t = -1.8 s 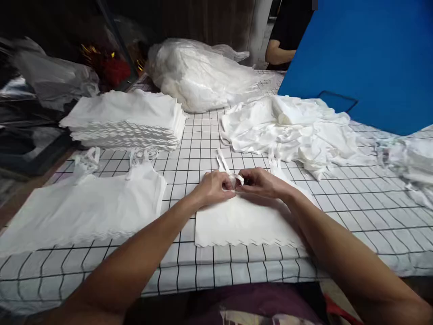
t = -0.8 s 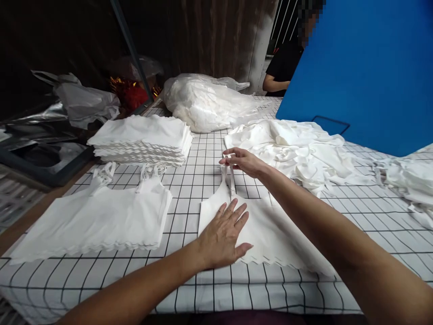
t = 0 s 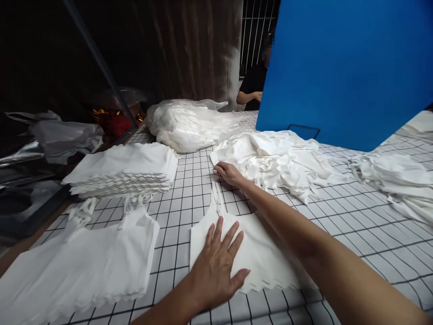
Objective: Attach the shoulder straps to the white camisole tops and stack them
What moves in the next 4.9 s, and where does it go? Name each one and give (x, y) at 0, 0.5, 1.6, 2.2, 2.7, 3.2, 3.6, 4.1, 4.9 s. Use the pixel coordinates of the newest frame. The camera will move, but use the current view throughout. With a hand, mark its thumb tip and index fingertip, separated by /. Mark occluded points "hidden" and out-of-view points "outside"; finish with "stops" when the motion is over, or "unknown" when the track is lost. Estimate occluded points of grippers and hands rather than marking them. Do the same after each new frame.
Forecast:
white camisole top: (248, 250) (250, 248) (283, 265) stops
white camisole top: hidden hidden (260, 159) (381, 223) (341, 249) (356, 270) (344, 279) (334, 268) (360, 258)
left hand: (247, 272)/(246, 235) (248, 271)/(247, 235) (239, 262)/(249, 235) (328, 247)/(307, 233) (311, 240)/(307, 226) (310, 269)/(317, 279) (306, 238)/(302, 233) (303, 199)/(302, 209) (297, 155)/(313, 166)
right hand: (215, 167)/(216, 173) (216, 178)/(216, 176) (264, 140)/(262, 141) (332, 146)/(325, 151) (359, 251)/(351, 229) outside outside (360, 266)/(363, 266) (420, 260)/(392, 257)

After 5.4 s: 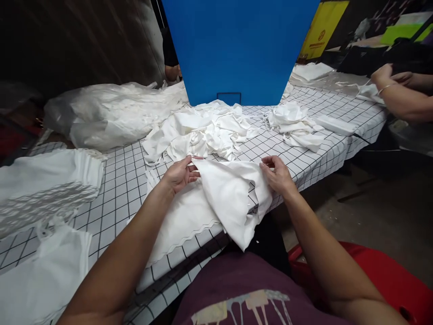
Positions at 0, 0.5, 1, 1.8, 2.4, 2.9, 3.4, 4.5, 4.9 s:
white camisole top: (233, 197) (231, 194) (198, 209) (193, 224) (178, 239) (168, 242) (172, 231) (63, 297) (66, 265)
left hand: (193, 156)/(202, 158) (194, 155)/(204, 159) (178, 157)/(188, 156) (173, 208)/(173, 206) (138, 228)/(145, 214) (125, 228)/(133, 215) (133, 202)/(134, 201) unknown
right hand: (262, 163)/(263, 162) (253, 168)/(257, 173) (198, 258)/(194, 255) (218, 213)/(219, 214) (215, 218)/(218, 210) (210, 221)/(210, 216) (200, 201)/(198, 207) (96, 254)/(119, 237) (170, 248)/(150, 246)

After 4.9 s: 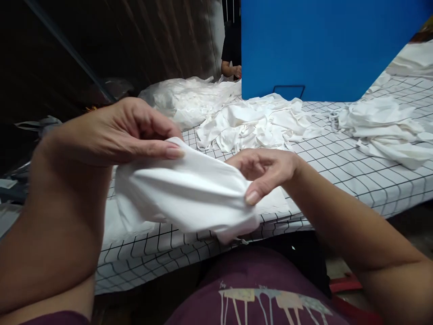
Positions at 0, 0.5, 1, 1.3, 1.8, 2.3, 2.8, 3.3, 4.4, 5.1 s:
white camisole top: (189, 191) (212, 159) (219, 153) (215, 143) (188, 59) (225, 183) (225, 193) (231, 193) (229, 197) (228, 195)
left hand: (180, 155)/(179, 162) (129, 142)/(135, 145) (127, 142)/(125, 151) (126, 119)/(123, 118) unknown
right hand: (256, 203)/(234, 199) (291, 146)/(283, 148) (313, 116)/(307, 121) (301, 90)/(298, 77) (269, 17)/(269, 24) (280, 191)/(278, 189) (287, 205)/(279, 203) (289, 205)/(279, 201) (238, 146)/(241, 150) (241, 112)/(247, 117)

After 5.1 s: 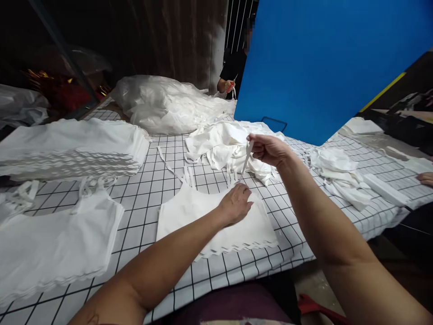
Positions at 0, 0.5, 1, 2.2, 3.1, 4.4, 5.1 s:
left hand: (252, 202)/(252, 196) (251, 197)/(251, 182) (246, 183)/(239, 169) (243, 183)/(246, 188) (238, 204)/(234, 204) (237, 203)/(233, 206) (238, 205)/(232, 193)
right hand: (248, 137)/(250, 142) (296, 187)/(283, 176) (257, 162)/(249, 152) (243, 180)/(236, 178) (239, 196)/(237, 196) (237, 199)/(236, 202) (234, 153)/(235, 153)

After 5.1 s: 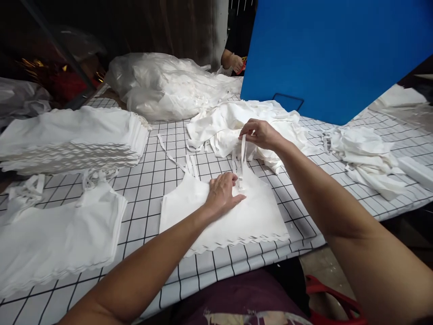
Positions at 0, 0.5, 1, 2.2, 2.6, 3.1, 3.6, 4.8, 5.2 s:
white camisole top: (225, 217) (224, 216) (222, 215) (223, 218) (223, 219) (223, 218) (222, 217) (215, 218) (212, 224)
left hand: (244, 196)/(237, 182) (243, 195)/(240, 172) (243, 195)/(240, 175) (242, 195)/(239, 168) (242, 194)/(239, 166) (246, 194)/(247, 180) (247, 195)/(250, 181) (203, 208)/(209, 188) (204, 209)/(209, 187)
right hand: (240, 138)/(241, 138) (237, 138)/(240, 141) (271, 164)/(267, 168) (247, 131)/(252, 141) (251, 131)/(252, 143) (239, 144)/(248, 146) (250, 154)/(243, 146) (173, 167)/(176, 166) (201, 247)/(170, 255)

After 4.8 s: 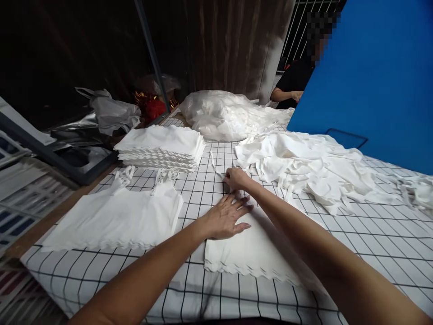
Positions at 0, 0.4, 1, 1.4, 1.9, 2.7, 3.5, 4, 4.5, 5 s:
white camisole top: (257, 242) (268, 245) (266, 247) (270, 250) (275, 249) (260, 246) (261, 246) (266, 244) (268, 245) (265, 243)
left hand: (251, 227)/(256, 208) (250, 228)/(255, 208) (249, 226)/(249, 217) (251, 226)/(254, 209) (252, 223)/(250, 191) (245, 219)/(243, 217) (245, 215)/(242, 217) (243, 215)/(243, 210) (232, 195)/(238, 189) (231, 179)/(232, 175)
right hand: (223, 180)/(226, 181) (271, 262)/(244, 258) (232, 196)/(245, 197) (286, 256)/(278, 266) (303, 195)/(289, 198) (249, 211)/(252, 212) (244, 211)/(246, 212) (257, 205)/(253, 197) (259, 273)/(241, 235) (261, 281)/(241, 239)

